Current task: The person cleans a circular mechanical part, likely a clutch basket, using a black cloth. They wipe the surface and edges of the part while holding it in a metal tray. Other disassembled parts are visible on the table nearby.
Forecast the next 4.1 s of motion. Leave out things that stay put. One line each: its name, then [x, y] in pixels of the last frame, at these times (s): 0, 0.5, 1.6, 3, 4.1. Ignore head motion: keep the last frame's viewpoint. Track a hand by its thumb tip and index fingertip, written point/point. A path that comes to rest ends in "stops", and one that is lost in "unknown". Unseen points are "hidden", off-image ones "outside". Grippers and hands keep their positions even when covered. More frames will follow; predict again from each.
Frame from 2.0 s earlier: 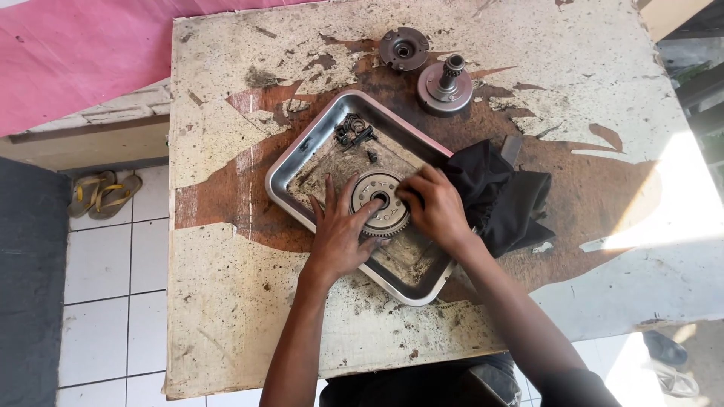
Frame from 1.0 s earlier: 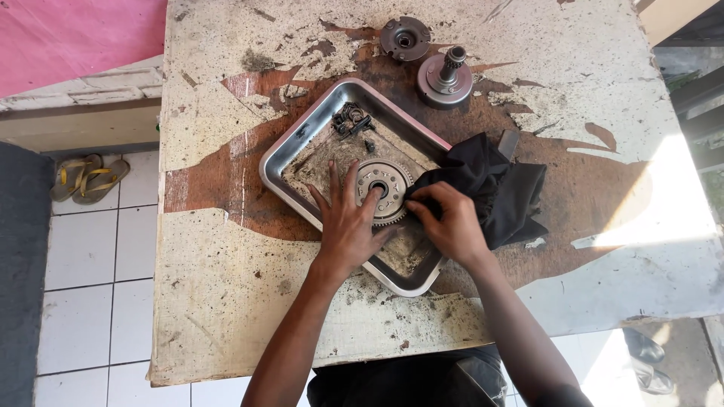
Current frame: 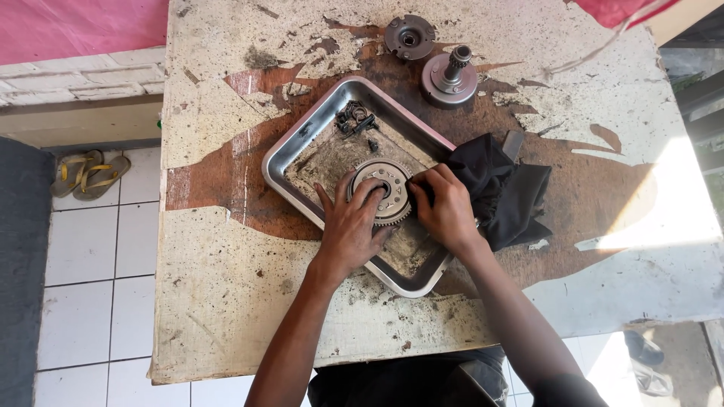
right hand: [413, 187]/[414, 183] [407, 206]/[409, 201] [409, 195]/[411, 189] [405, 193]/[408, 189] [388, 174]/[387, 172]

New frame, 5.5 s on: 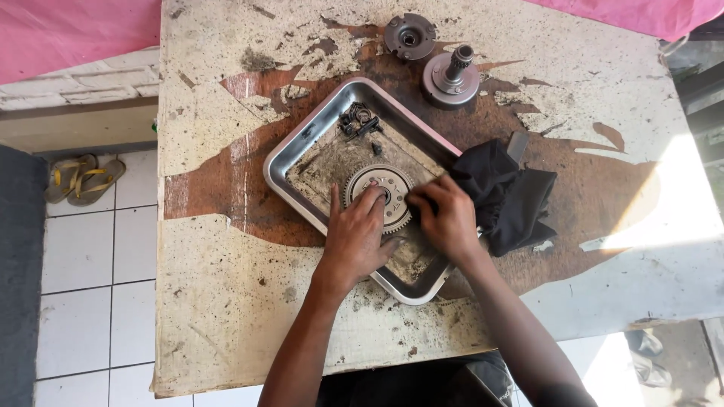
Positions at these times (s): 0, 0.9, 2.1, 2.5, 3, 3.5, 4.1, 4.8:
right hand: [411, 199]/[411, 196] [411, 202]/[413, 201] [406, 210]/[409, 209] [410, 208]/[411, 205] [408, 208]/[409, 206] [408, 185]/[411, 184] [407, 212]/[408, 212] [408, 197]/[408, 195]

